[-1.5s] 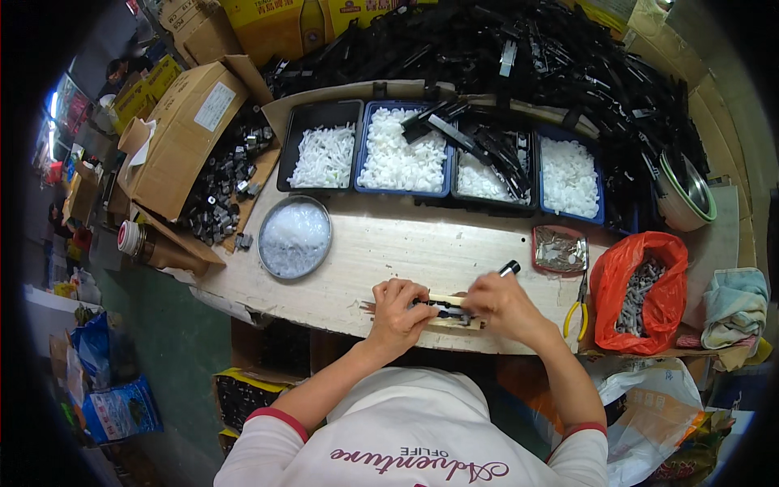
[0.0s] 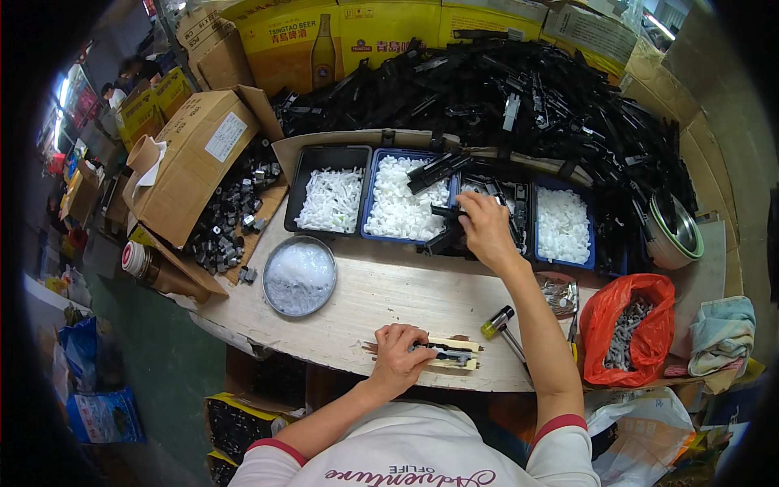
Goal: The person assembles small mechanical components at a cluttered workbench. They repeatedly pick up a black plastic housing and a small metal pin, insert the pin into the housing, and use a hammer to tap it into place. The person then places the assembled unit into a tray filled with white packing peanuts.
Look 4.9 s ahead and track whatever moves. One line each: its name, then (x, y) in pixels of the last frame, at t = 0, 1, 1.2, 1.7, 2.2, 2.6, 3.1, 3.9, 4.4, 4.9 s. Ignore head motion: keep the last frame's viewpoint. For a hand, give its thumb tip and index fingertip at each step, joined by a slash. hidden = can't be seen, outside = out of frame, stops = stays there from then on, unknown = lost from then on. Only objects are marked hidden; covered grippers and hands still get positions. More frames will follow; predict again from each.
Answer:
black plastic housing cover: hidden hidden hidden (498, 172) (522, 159) (469, 253) (432, 341) (417, 343) (416, 345) (439, 349)
right hand: (469, 216)/(465, 198) (518, 197)/(528, 178) (499, 204)/(503, 187) (505, 184)/(501, 168) (526, 163)/(521, 153) (470, 268)/(466, 241) (447, 347)/(445, 323) (431, 355)/(428, 337) (428, 357)/(425, 339) (507, 338)/(515, 318)

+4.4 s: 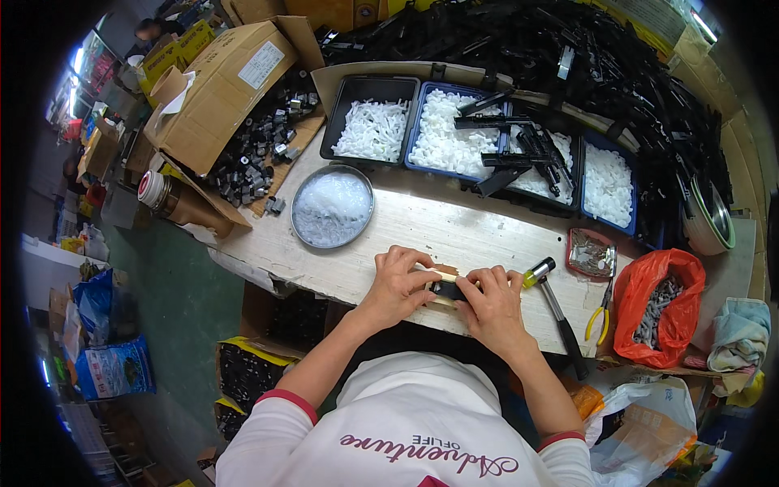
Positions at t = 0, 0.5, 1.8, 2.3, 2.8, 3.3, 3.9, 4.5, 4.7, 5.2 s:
black plastic housing with inner parts: hidden (477, 299) (478, 299) (468, 296) (465, 294) (473, 274) (439, 303) (434, 289) (432, 294) (405, 334)
black plastic housing cover: (450, 290) (474, 295) (477, 295) (468, 292) (465, 292) (471, 273) (436, 302) (431, 289) (429, 294) (403, 334)
yellow-faced hammer with black handle: (556, 310) (554, 305) (532, 337) (524, 310) (533, 309) (556, 310) stops
yellow-handled pliers: (601, 309) (601, 309) (601, 309) (601, 309) (601, 309) (607, 296) (609, 304) (484, 309) (478, 310) (467, 318)
left hand: (433, 301)/(439, 280) (441, 305)/(470, 292) (441, 300)/(476, 291) (439, 296)/(457, 256) (433, 307)/(434, 260) (458, 287)/(472, 255) (450, 280)/(460, 267) (445, 293)/(453, 276) (446, 296)/(452, 280) (432, 306)/(441, 308)
right hand: (462, 304)/(461, 283) (543, 294)/(554, 273) (515, 319)/(521, 306) (486, 290)/(494, 287) (498, 282)/(501, 272) (589, 307)/(599, 299) (610, 304)/(611, 290) (479, 323)/(489, 316) (473, 326)/(484, 315) (468, 337)/(482, 329)

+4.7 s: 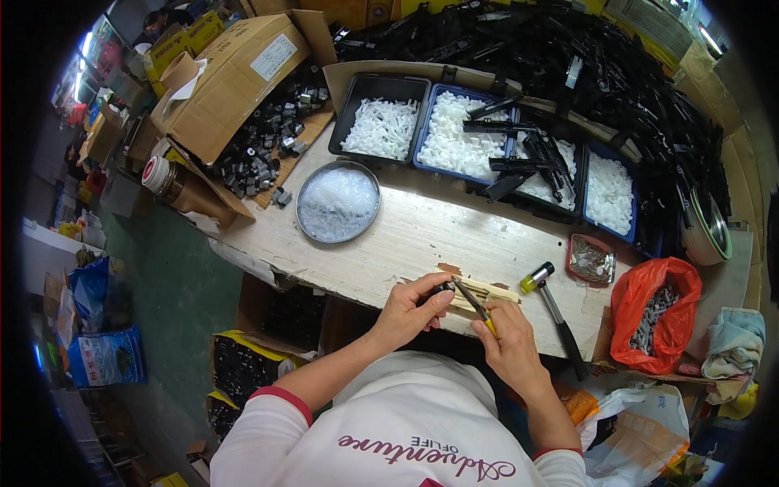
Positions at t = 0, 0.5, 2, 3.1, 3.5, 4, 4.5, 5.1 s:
black plastic housing with inner parts: (435, 292) (407, 332) hidden hidden hidden hidden hidden hidden
black plastic housing cover: (432, 292) (404, 332) hidden hidden hidden hidden hidden hidden
yellow-handled pliers: (480, 309) (468, 317) (597, 304) stops
black plastic housing shell: (506, 184) (506, 184) (502, 183) (478, 295) (476, 295) (478, 294) (486, 296) (486, 296)
small gray metal cap: (282, 196) (282, 196) (278, 214) (417, 276) (448, 287) (446, 287) (438, 287) (438, 287)
left hand: (449, 295)/(455, 279) (434, 304)/(443, 307) (286, 219)/(279, 209) (421, 287)/(421, 269) (443, 296)/(453, 279) (441, 288)/(439, 282) (457, 162)/(446, 158) (461, 150)/(461, 143)
right hand: (473, 326)/(485, 315) (468, 336)/(482, 329) (510, 200)/(493, 180) (444, 312)/(443, 285) (485, 296)/(483, 280) (488, 299)/(486, 289) (578, 265)/(582, 264) (580, 261)/(582, 256)

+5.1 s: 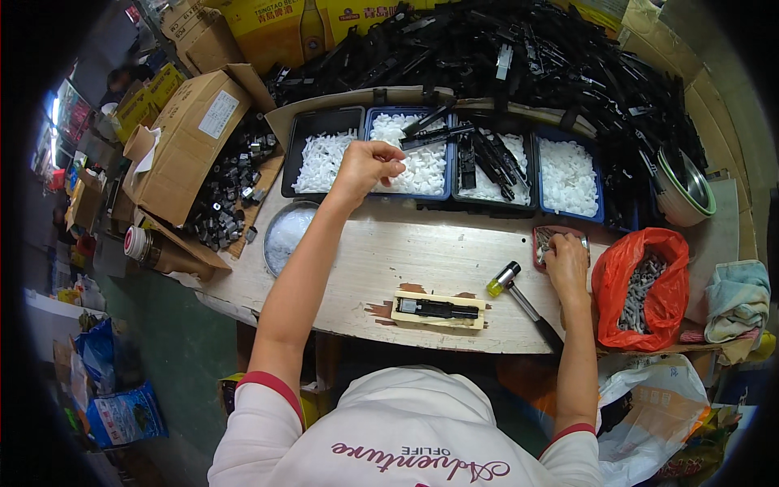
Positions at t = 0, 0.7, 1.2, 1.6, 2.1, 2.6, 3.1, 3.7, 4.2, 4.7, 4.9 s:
black plastic housing shell: (441, 309) (441, 309) (441, 309) (441, 309) (441, 309) (441, 309) (441, 309) (422, 310) (439, 310) stops
small white plastic piece: (396, 159) (438, 295) (437, 299) (433, 291) (434, 297) (433, 291) (429, 306) (423, 306) stops
left hand: (403, 169)/(404, 162) (439, 300)/(446, 279) (438, 304)/(445, 282) (434, 299)/(442, 279) (426, 301)/(433, 289) (436, 300)/(438, 281) (426, 310)/(428, 291) (417, 311)/(420, 298) (422, 308)/(422, 297) (484, 194)/(482, 193) (487, 188)/(484, 185)
right hand: (553, 252)/(554, 246) (466, 295)/(456, 290) (465, 301)/(456, 296) (447, 295)/(447, 286) (450, 299)/(450, 292) (436, 286)/(443, 284) (441, 302)/(444, 301) (437, 306)/(433, 300) (452, 296)/(453, 292) (492, 290)/(492, 286) (497, 291)/(497, 286)

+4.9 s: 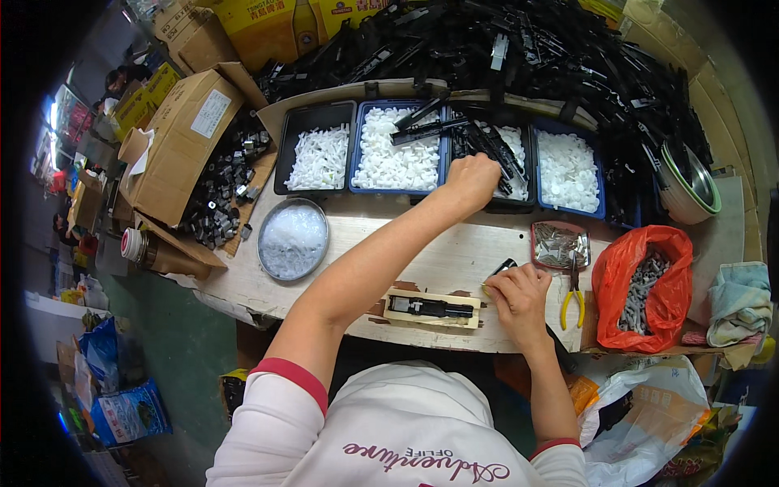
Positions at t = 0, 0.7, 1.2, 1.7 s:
small white plastic lever: hidden (482, 193) (451, 289) (438, 296)
left hand: (484, 183)/(482, 179) (480, 189)/(480, 184) (441, 287)/(444, 282) (430, 298)/(435, 291)
right hand: (494, 289)/(493, 284) (507, 270)/(508, 267) (466, 285)/(461, 280) (448, 301)/(447, 293)

